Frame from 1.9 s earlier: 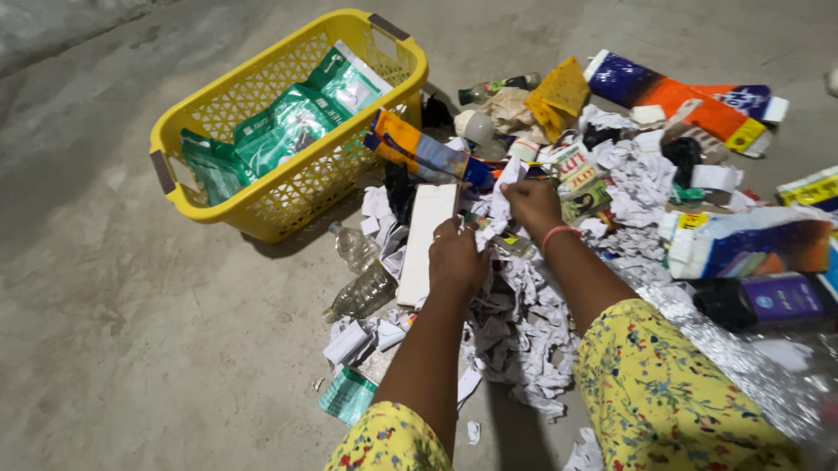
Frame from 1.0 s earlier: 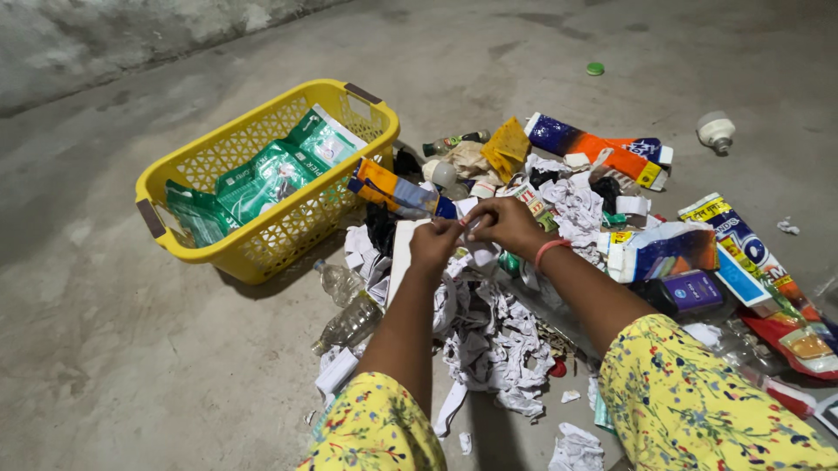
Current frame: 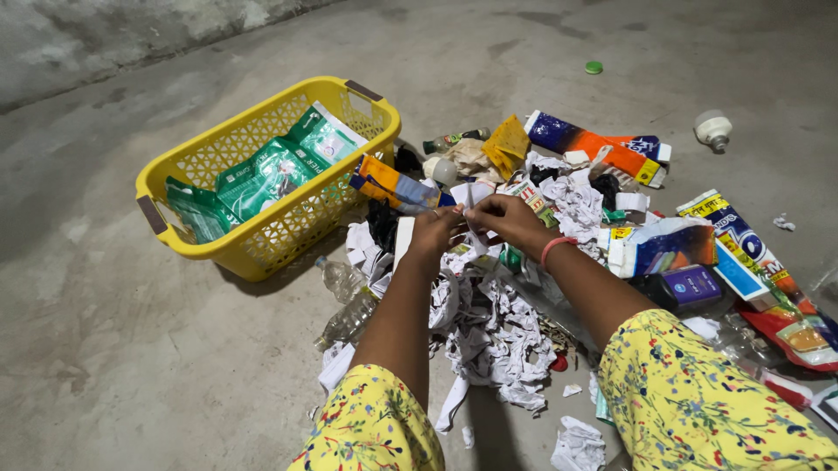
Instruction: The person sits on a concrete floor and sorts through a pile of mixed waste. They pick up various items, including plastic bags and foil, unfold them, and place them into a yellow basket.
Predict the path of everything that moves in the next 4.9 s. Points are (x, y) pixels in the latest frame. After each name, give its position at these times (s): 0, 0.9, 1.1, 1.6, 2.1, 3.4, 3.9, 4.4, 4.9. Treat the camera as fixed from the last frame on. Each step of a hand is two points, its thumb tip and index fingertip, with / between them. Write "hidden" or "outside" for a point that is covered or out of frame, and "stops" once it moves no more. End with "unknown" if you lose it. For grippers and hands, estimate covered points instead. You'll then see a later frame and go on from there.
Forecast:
white paper scrap: (471, 213) (476, 205) (477, 205) (477, 204) (479, 204) (464, 222) (462, 210) (473, 232) (475, 229)
left hand: (457, 209)/(464, 212) (479, 225)/(471, 208) (481, 225)/(473, 207) (480, 222)/(473, 207) (479, 223)/(474, 208) (414, 201)/(415, 210) (407, 195)/(413, 213) (454, 212)/(431, 221) (464, 212)/(445, 221)
right hand: (470, 212)/(472, 219) (482, 205)/(477, 216) (486, 204)/(479, 216) (488, 204)/(480, 216) (486, 208)/(481, 219) (521, 202)/(519, 206) (532, 212)/(531, 218) (511, 187)/(500, 204) (498, 215)/(496, 200)

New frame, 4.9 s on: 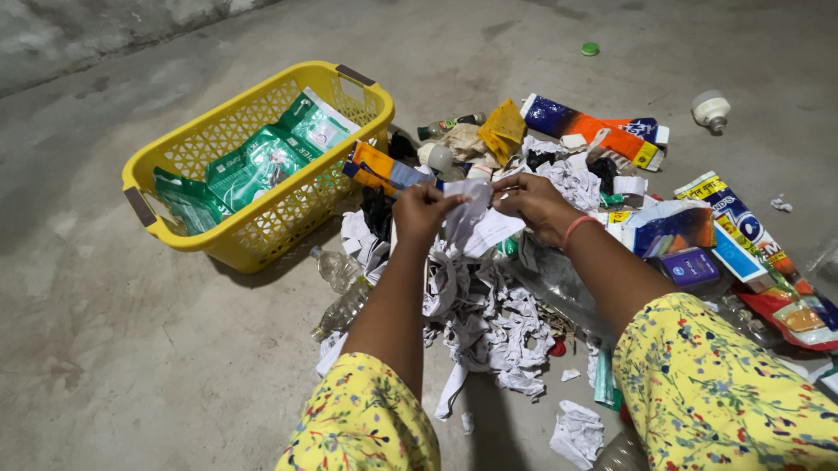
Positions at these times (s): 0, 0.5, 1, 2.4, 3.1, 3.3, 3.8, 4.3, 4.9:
white paper scrap: (473, 216) (460, 197) (467, 193) (477, 211) (480, 216) (481, 200) (479, 207) (475, 199) (463, 201)
left hand: (462, 199)/(442, 208) (430, 184)/(424, 194) (459, 183)/(451, 188) (447, 199)/(465, 200) (473, 217)/(461, 215) (471, 208)/(462, 206) (472, 206)/(467, 210) (464, 207)/(465, 197) (448, 204)/(455, 200)
right hand: (496, 201)/(494, 187) (512, 169)/(494, 164) (469, 209)/(482, 175) (513, 209)/(499, 202) (499, 208)/(497, 201) (502, 190)/(503, 173) (490, 204)/(482, 195) (488, 203)/(487, 191) (485, 215)/(476, 199)

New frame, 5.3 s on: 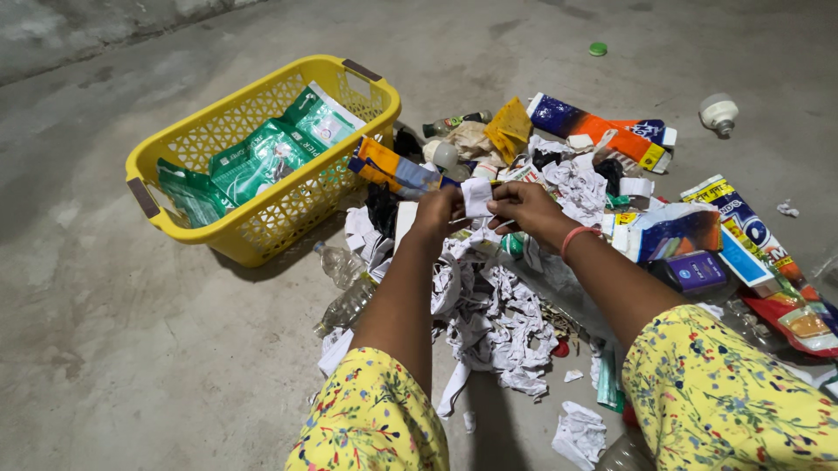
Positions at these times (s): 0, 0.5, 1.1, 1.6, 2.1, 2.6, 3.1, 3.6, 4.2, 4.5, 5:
left hand: (457, 189)/(466, 196) (474, 196)/(470, 190) (466, 192)/(463, 196) (476, 195)/(471, 191) (471, 193)/(474, 185) (475, 187)/(468, 201) (476, 198)/(471, 198) (486, 218)/(487, 189) (485, 202)/(483, 187) (481, 191)/(477, 185) (475, 191)/(471, 196)
right hand: (491, 206)/(487, 203) (489, 191)/(484, 183) (479, 211)/(484, 213) (486, 197)/(484, 191) (491, 195)/(490, 185) (493, 199)/(487, 188) (489, 198)/(486, 197) (499, 195)/(498, 193) (491, 194)/(490, 191) (492, 189)/(484, 191) (486, 195)/(480, 190)

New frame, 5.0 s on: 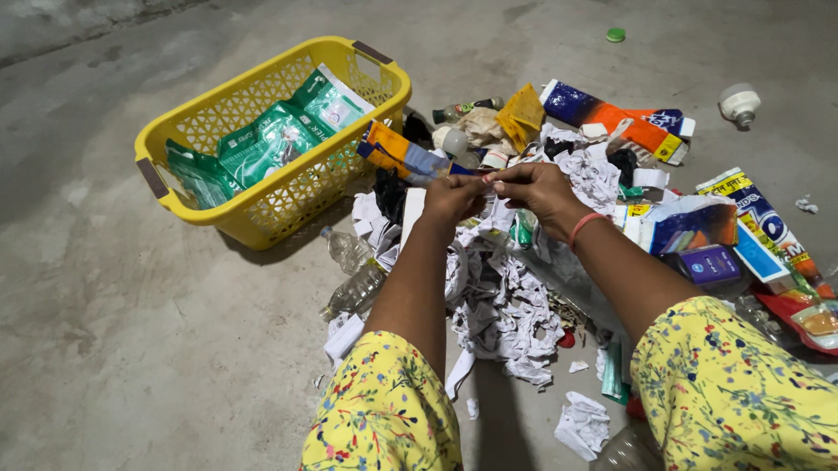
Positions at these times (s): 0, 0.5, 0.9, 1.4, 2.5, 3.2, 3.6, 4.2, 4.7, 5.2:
white paper scrap: (490, 184) (488, 187) (486, 193) (442, 202) (331, 118) stops
clear plastic bag: (577, 279) (577, 279) (577, 279) (577, 279) (577, 279) (577, 279) (570, 283) (577, 274) (527, 226) (447, 194)
left hand: (486, 181)/(482, 187) (489, 184)/(483, 192) (480, 190)/(476, 199) (427, 197)/(416, 208) (348, 196)/(339, 188) (474, 219)/(457, 206) (502, 257)/(488, 246) (477, 257)/(475, 253) (521, 223)/(482, 210) (471, 211)/(468, 206)
right hand: (498, 186)/(492, 181) (505, 185)/(497, 183) (498, 189)/(492, 187) (454, 200)/(453, 195) (326, 146)/(321, 133) (505, 212)/(500, 209) (534, 261)/(534, 266) (539, 272)/(541, 262) (532, 176)/(530, 169) (510, 150)/(495, 147)

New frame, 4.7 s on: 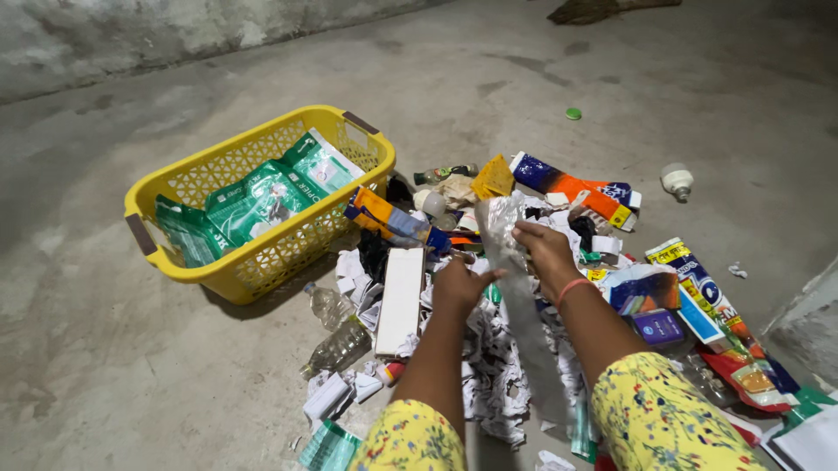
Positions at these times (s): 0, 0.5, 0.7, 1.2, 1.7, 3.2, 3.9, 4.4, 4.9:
clear plastic bag: (526, 307) (476, 286) (463, 286) (485, 287) (494, 287) (486, 286) (516, 326) (518, 327) (514, 289)
left hand: (506, 276)/(469, 261) (458, 261)/(456, 256) (439, 257)/(447, 259) (461, 258)/(462, 250) (462, 261)/(437, 254) (417, 255)/(423, 258) (487, 260)/(493, 284) (480, 278)/(474, 292) (470, 280)/(466, 289)
right hand: (515, 233)/(513, 226) (497, 212)/(483, 206) (510, 235)/(505, 231) (515, 272)/(511, 271) (518, 264)/(522, 260) (540, 266)/(543, 265) (507, 286)/(520, 276) (524, 330)/(523, 314) (533, 283)/(527, 274)

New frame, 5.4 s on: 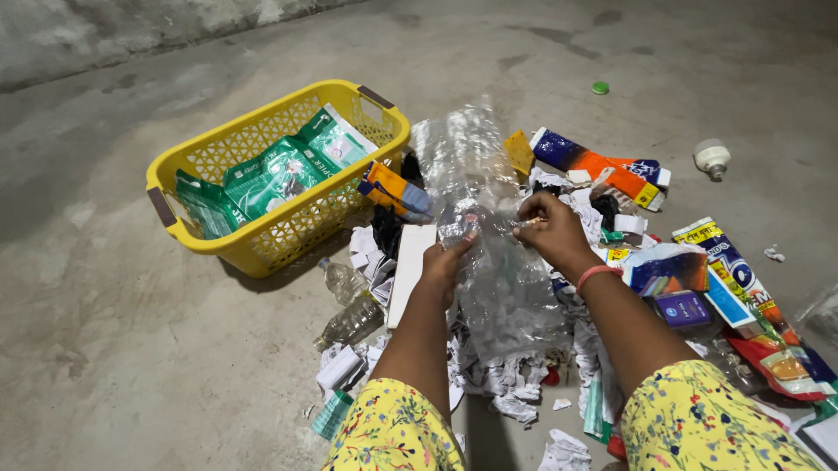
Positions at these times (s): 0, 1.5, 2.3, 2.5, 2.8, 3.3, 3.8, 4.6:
clear plastic bag: (484, 238) (504, 246) (506, 252) (501, 250) (499, 252) (508, 274) (533, 275) (523, 249)
left hand: (474, 240)/(463, 243) (480, 226)/(477, 225) (490, 227)/(483, 241) (479, 223)/(476, 234) (486, 225)/(479, 231) (508, 269)/(475, 270) (454, 295)/(434, 285) (428, 239)/(413, 234)
right hand: (514, 230)/(518, 209) (524, 233)/(519, 225) (511, 236)/(515, 234) (503, 237)/(510, 235) (518, 218)/(521, 219) (587, 228)/(592, 221) (627, 237)/(641, 231) (634, 244)/(632, 243)

